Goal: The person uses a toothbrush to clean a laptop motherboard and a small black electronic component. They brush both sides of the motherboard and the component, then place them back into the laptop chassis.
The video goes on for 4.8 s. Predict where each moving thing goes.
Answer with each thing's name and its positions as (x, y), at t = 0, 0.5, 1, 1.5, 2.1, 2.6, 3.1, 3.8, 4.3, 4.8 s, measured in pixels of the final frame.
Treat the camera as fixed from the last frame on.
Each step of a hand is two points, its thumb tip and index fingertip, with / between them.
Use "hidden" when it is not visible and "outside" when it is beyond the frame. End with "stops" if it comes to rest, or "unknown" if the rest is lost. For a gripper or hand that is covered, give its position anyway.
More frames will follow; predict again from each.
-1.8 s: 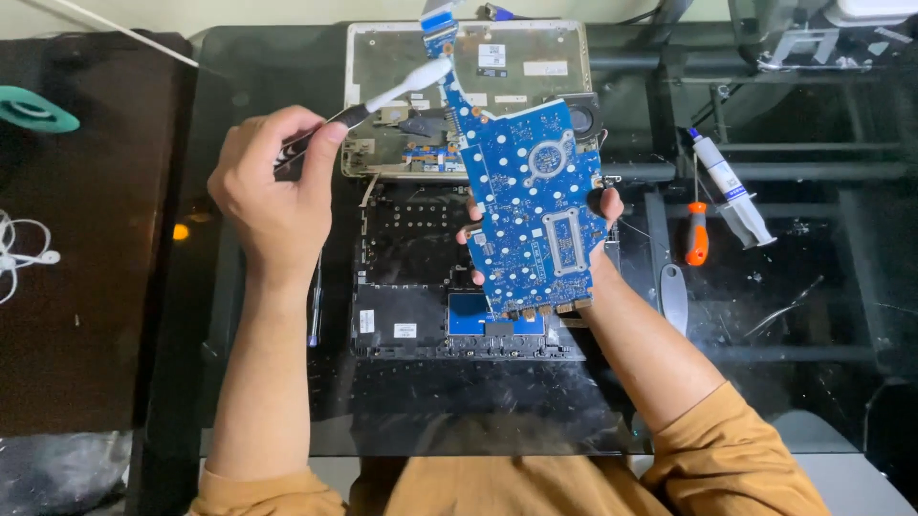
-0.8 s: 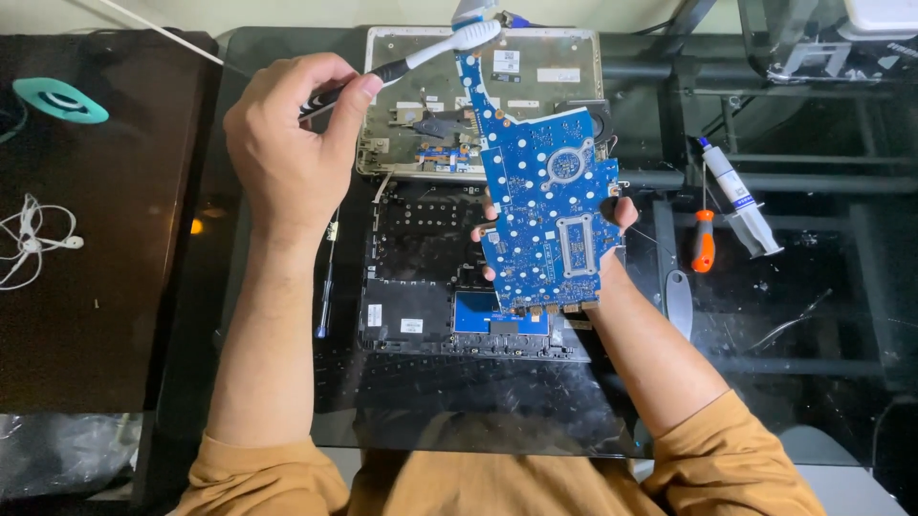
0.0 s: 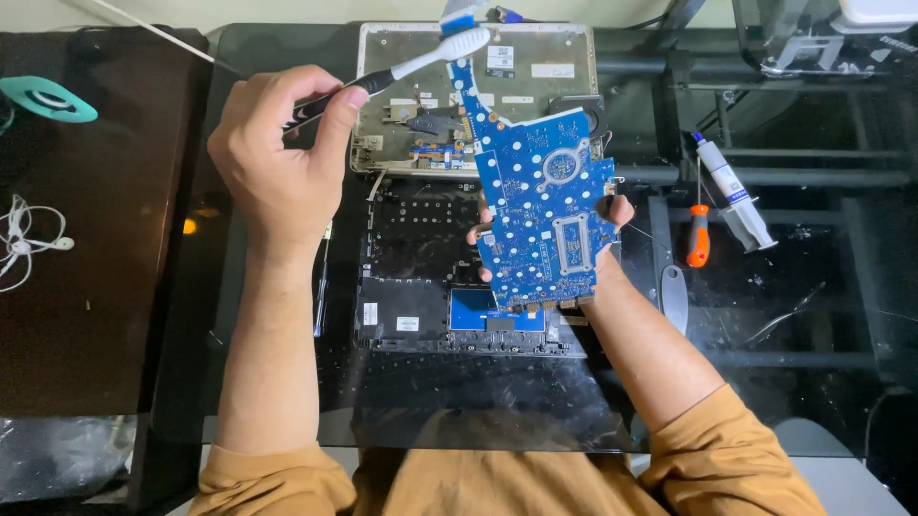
blue laptop motherboard: (539, 202) (551, 188) (554, 186) (559, 176) (564, 167) (567, 168) (575, 166) (583, 168) (583, 156) (555, 146)
black and white toothbrush: (380, 79) (454, 155) (451, 160) (466, 202) (455, 196) (434, 198) (472, 247) (507, 271) (451, 225) (490, 226)
left hand: (358, 86)/(340, 95) (437, 158)/(417, 154) (435, 165)/(422, 161) (461, 198)/(449, 194) (448, 200)/(437, 195) (429, 201)/(418, 200) (463, 247)/(450, 237) (495, 270)/(481, 259) (440, 222)/(429, 208) (474, 226)/(460, 214)
right hand: (626, 198)/(497, 169) (624, 184)/(502, 154) (598, 165)/(502, 155) (620, 169)/(516, 148) (630, 168)/(521, 133) (642, 171)/(526, 128) (647, 183)/(530, 123) (649, 194)/(542, 121) (672, 146)/(567, 107) (640, 123)/(538, 100)

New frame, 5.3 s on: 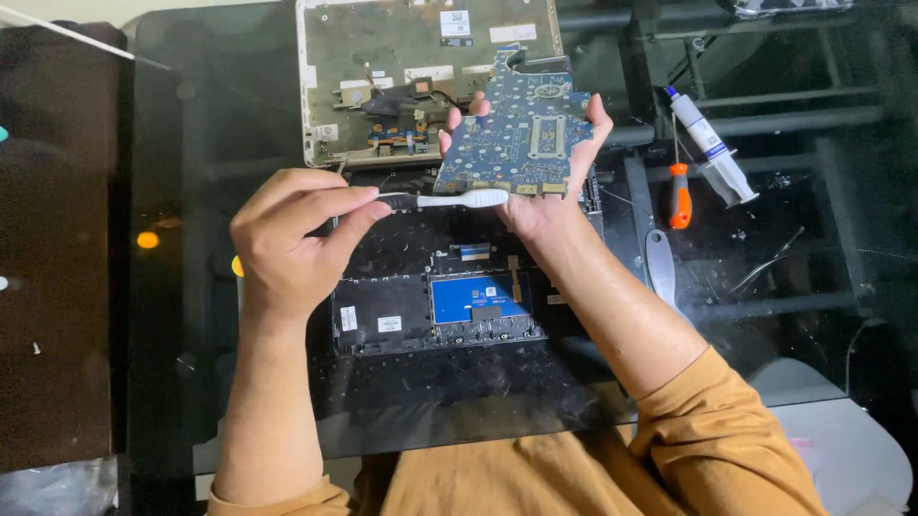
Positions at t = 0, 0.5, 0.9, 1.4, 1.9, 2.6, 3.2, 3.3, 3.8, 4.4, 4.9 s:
blue laptop motherboard: (518, 129) (507, 132) (521, 127) (519, 128) (531, 123) (509, 132) (517, 127) (514, 130) (538, 119) (510, 129) (502, 133)
black and white toothbrush: (400, 201) (440, 213) (406, 206) (401, 204) (359, 198) (436, 215) (431, 216) (444, 219) (364, 197) (419, 214) (472, 224)
left hand: (400, 203)/(383, 193) (421, 209)/(404, 199) (390, 208)/(372, 199) (394, 206)/(375, 195) (354, 203)/(332, 195) (417, 215)/(399, 203) (420, 217)/(400, 206) (426, 217)/(406, 206) (367, 201)/(345, 193) (404, 216)/(384, 204) (455, 225)/(436, 209)
right hand: (594, 96)/(501, 96) (583, 94)/(482, 102) (599, 93)/(496, 92) (596, 98)/(494, 101) (611, 91)/(502, 87) (590, 98)/(484, 105) (602, 90)/(499, 86) (596, 95)/(497, 88) (610, 89)/(511, 68) (585, 101)/(478, 92) (583, 97)/(474, 90)

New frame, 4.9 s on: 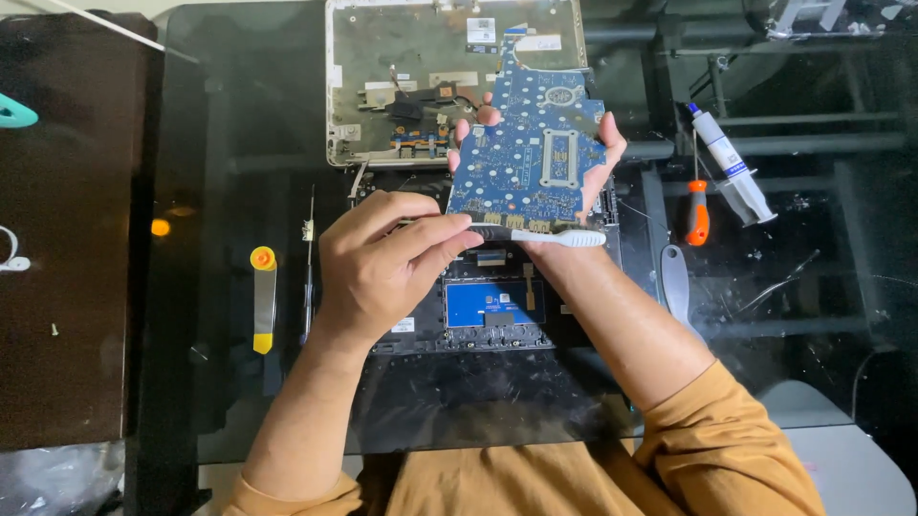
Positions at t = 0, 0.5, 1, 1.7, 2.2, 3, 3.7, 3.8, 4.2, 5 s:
blue laptop motherboard: (528, 143) (550, 135) (555, 132) (572, 127) (557, 134) (571, 123) (572, 125) (565, 126) (552, 125) (493, 95)
black and white toothbrush: (495, 232) (390, 206) (387, 206) (385, 209) (396, 209) (384, 203) (373, 195) (423, 225) (388, 192) (304, 193)
left hand: (478, 232)/(461, 216) (379, 204)/(360, 196) (388, 209)/(368, 199) (383, 210)/(365, 202) (391, 214)/(372, 206) (385, 208)/(365, 199) (375, 202)/(357, 194) (408, 225)/(392, 213) (402, 243)/(409, 204) (381, 180)/(401, 197)
right hand: (611, 113)/(503, 100) (631, 109)/(529, 86) (631, 109)/(526, 81) (655, 104)/(536, 70) (638, 111)/(526, 81) (656, 105)/(539, 72) (659, 105)/(542, 67) (652, 107)/(536, 72) (638, 94)/(538, 87) (583, 91)/(526, 73)

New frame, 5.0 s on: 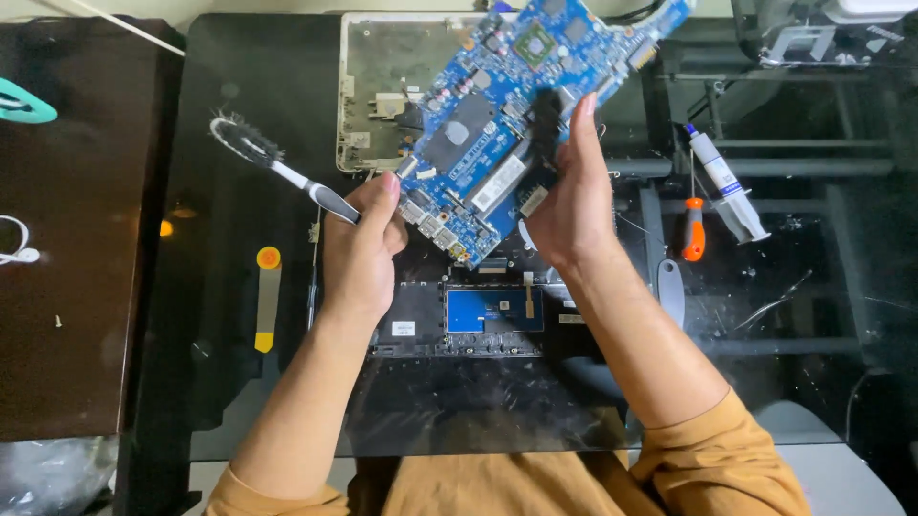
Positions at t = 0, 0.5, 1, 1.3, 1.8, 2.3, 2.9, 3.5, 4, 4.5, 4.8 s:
blue laptop motherboard: (502, 107) (521, 104) (502, 121) (514, 117) (528, 105) (516, 112) (527, 111) (509, 126) (523, 111) (496, 133) (500, 131)
black and white toothbrush: (318, 193) (379, 168) (420, 179) (422, 178) (379, 181) (439, 194) (407, 190) (408, 189) (373, 178) (412, 186) (410, 185)
left hand: (392, 184)/(410, 201) (359, 176)/(351, 181) (398, 189)/(380, 204) (398, 189)/(378, 203) (371, 190)/(352, 194) (418, 199)/(395, 196) (398, 195)/(375, 195) (384, 190)/(361, 190) (365, 190)/(344, 193) (392, 196)/(368, 200) (390, 198)/(367, 200)
right hand: (587, 106)/(533, 89) (574, 113)/(534, 128) (554, 126)/(524, 142) (565, 135)/(537, 147) (575, 124)/(544, 132) (572, 125)/(541, 140) (574, 130)/(548, 149) (563, 141)/(534, 146) (573, 130)/(542, 143) (552, 136)/(524, 159) (558, 137)/(531, 160)

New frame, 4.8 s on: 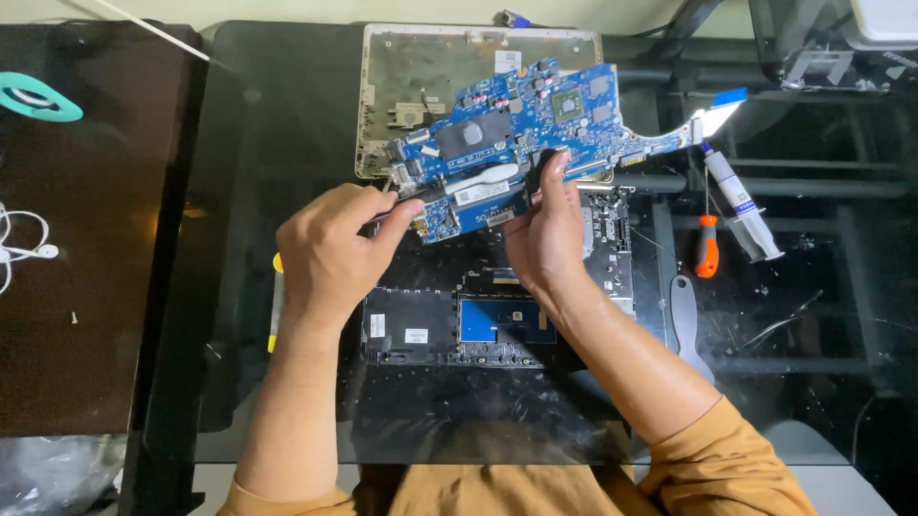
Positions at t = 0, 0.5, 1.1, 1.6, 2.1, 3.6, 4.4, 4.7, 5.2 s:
blue laptop motherboard: (521, 142) (556, 114) (542, 120) (536, 124) (527, 134) (521, 138) (525, 138) (533, 131) (523, 135)
black and white toothbrush: (430, 193) (358, 196) (358, 203) (369, 213) (380, 208) (327, 168) (318, 173) stops
left hand: (410, 205)/(387, 207) (339, 197)/(318, 192) (346, 205)/(327, 203) (348, 210)/(330, 208) (357, 208)/(340, 205) (312, 179)/(293, 183) (305, 174)/(287, 182) (297, 173)/(283, 179) (297, 173)/(283, 177)
right hand: (579, 151)/(550, 172) (597, 135)/(565, 140) (555, 131)/(554, 156) (556, 141)/(556, 161) (546, 152)/(544, 171) (542, 157)/(542, 176) (543, 151)/(542, 170) (549, 145)/(550, 163) (540, 147)/(544, 170)

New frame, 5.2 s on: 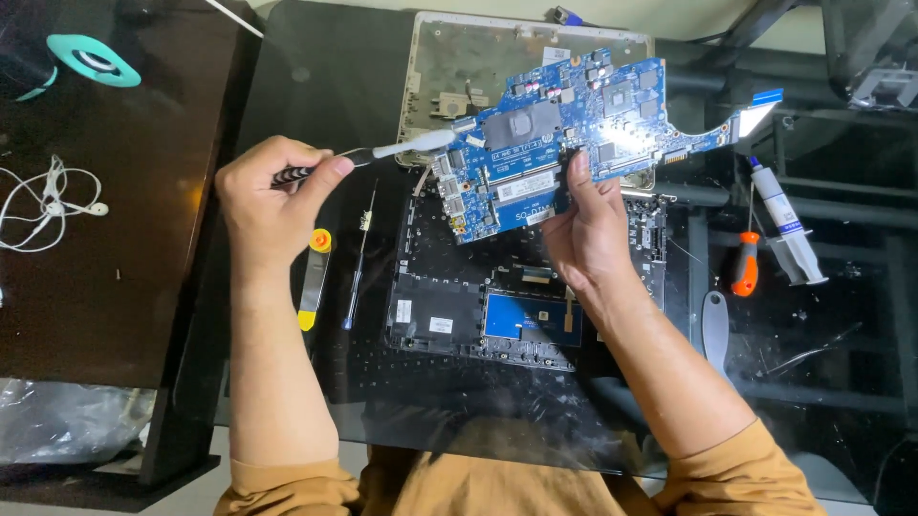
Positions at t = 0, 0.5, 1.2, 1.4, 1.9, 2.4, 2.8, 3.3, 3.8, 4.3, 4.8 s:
blue laptop motherboard: (569, 135) (574, 134) (588, 124) (597, 123) (590, 127) (589, 125) (580, 127) (584, 127) (578, 130) (550, 143) (567, 138)
black and white toothbrush: (359, 156) (372, 161) (400, 189) (387, 187) (434, 204) (411, 199) (416, 184) (424, 187) (446, 191) (496, 193) (463, 188)
left hand: (345, 154)/(330, 157) (352, 154)/(339, 160) (385, 189)/(366, 188) (377, 188)/(357, 187) (410, 200)/(391, 195) (401, 201)/(383, 197) (400, 191)/(380, 187) (404, 192)/(387, 190) (434, 196)/(413, 191) (480, 208)/(459, 201) (453, 196)/(430, 193)
right hand: (587, 148)/(586, 172) (591, 138)/(591, 159) (601, 138)/(600, 158) (608, 144)/(605, 162) (606, 136)/(600, 157) (604, 138)/(597, 160) (598, 140)/(592, 162) (602, 144)/(596, 165) (595, 155)/(584, 170) (604, 168)/(563, 149) (621, 169)/(576, 151)

